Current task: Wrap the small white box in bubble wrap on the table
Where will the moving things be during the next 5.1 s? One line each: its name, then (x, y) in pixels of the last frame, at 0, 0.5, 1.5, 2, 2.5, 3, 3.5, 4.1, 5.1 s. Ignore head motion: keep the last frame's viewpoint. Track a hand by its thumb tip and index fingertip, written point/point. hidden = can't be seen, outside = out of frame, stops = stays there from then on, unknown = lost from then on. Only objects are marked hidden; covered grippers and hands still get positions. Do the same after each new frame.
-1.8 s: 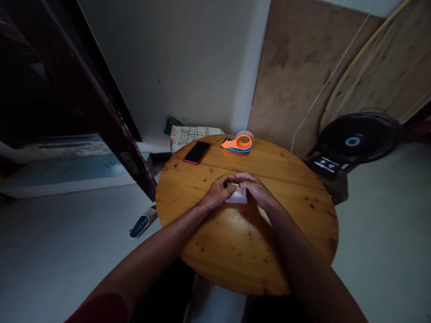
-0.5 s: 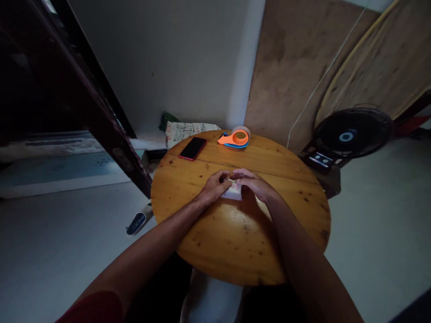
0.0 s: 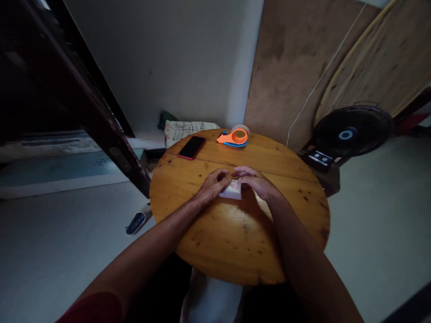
left hand: (232, 179)/(231, 174) (219, 167)/(223, 171) (221, 169)/(219, 169) (222, 171)/(220, 169) (224, 177)/(224, 174) stops
right hand: (239, 181)/(234, 172) (242, 166)/(238, 164) (193, 209)/(194, 205) (200, 204)/(199, 206) (236, 183)/(236, 181) (239, 176)/(234, 180) (233, 181)/(232, 184) (234, 184)/(232, 186) (235, 181)/(236, 184)

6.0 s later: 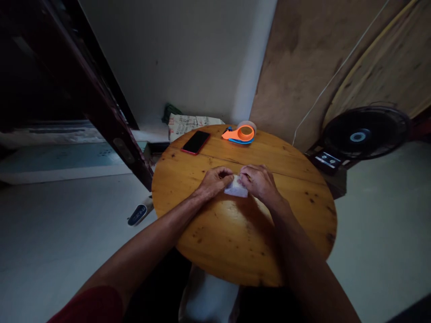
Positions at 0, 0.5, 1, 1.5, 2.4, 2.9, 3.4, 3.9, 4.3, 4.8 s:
small white box with red logo: (236, 185) (238, 186) (237, 192) (234, 202) (233, 196) (233, 193) (233, 193) (233, 193) (233, 192) (236, 189)
sheet of bubble wrap: (236, 187) (237, 188) (238, 187) (238, 191) (237, 184) (236, 182) (236, 182) (238, 181) (238, 180) (240, 177)
left hand: (235, 178)/(234, 176) (236, 178)/(234, 175) (237, 176)/(234, 172) (239, 183)/(239, 179) (233, 175)/(231, 166) (225, 173)/(226, 163) (228, 172)/(227, 162) (225, 169)/(224, 167) (235, 176)/(228, 175) (221, 164)/(217, 167)
right hand: (243, 175)/(240, 179) (242, 173)/(241, 171) (248, 166)/(245, 167) (257, 162)/(255, 165) (260, 169)/(258, 173) (260, 165)/(260, 169) (243, 172)/(247, 165) (248, 171)/(246, 175) (244, 167)/(239, 168) (259, 168)/(256, 172)

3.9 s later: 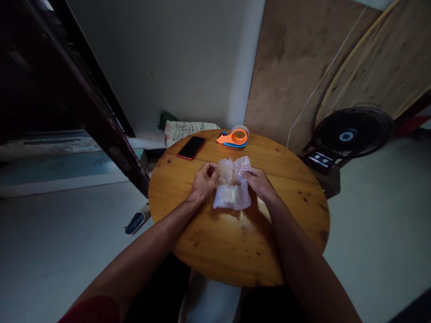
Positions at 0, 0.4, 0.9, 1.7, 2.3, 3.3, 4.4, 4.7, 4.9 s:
small white box with red logo: (228, 196) (228, 194) (231, 191) (232, 189) (233, 192) (233, 192) (232, 191) (243, 173) (272, 172)
sheet of bubble wrap: (232, 184) (232, 183) (234, 180) (235, 181) (229, 189) (233, 193) (229, 197) stops
left hand: (219, 172)/(219, 171) (229, 179)/(223, 178) (215, 168)/(212, 170) (222, 179)/(222, 175) (216, 237)/(225, 227) (226, 205)/(229, 205) (242, 234)/(249, 227) (242, 235)/(250, 227) (243, 236)/(247, 231)
right hand: (242, 173)/(240, 177) (237, 169)/(233, 171) (253, 170)/(250, 174) (260, 172)/(256, 172) (258, 174)/(254, 173) (263, 176)/(260, 172) (236, 202)/(233, 186) (247, 181)/(247, 172) (272, 176)/(276, 172)

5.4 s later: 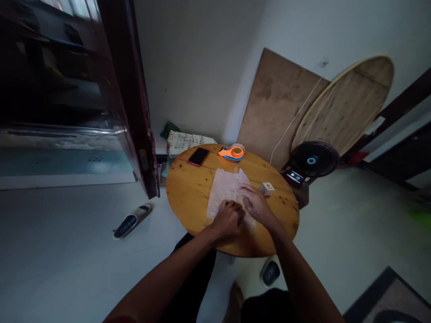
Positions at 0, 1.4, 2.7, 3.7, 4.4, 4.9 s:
small white box with red logo: (267, 188) (267, 188) (267, 188) hidden (246, 188) (238, 193)
left hand: (243, 224)/(244, 219) (231, 208)/(229, 195) (231, 209)/(227, 197) (241, 213)/(239, 196) (240, 211)/(240, 196) (223, 193)/(226, 193)
right hand: (247, 196)/(240, 190) (248, 203)/(248, 198) (250, 201)/(248, 196) unknown

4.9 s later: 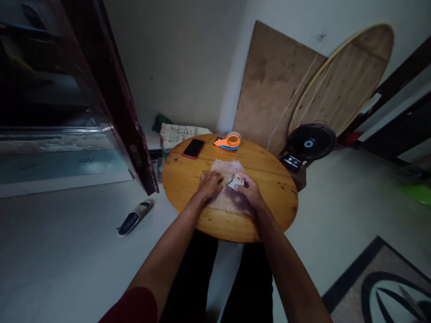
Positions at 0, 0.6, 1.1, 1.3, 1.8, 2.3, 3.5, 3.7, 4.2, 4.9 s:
sheet of bubble wrap: (229, 187) (229, 187) (229, 187) (229, 187) (229, 187) (233, 184) (233, 176) stops
left hand: (222, 183)/(225, 182) (224, 182)/(225, 180) (225, 182)/(226, 180) (225, 181)/(224, 182) (220, 180)/(224, 174) (224, 211)/(225, 209) (231, 182)/(226, 180) (232, 180)/(227, 181) (231, 179)/(225, 181) (231, 179)/(228, 177)
right hand: (236, 187)/(236, 175) (235, 191)/(232, 177) (234, 191)/(232, 178) (234, 190)/(232, 174) (245, 176)/(242, 167) (253, 173)/(245, 168) (242, 183)/(240, 183) (242, 183)/(240, 182) (243, 182)/(242, 182) (243, 182)/(241, 177)

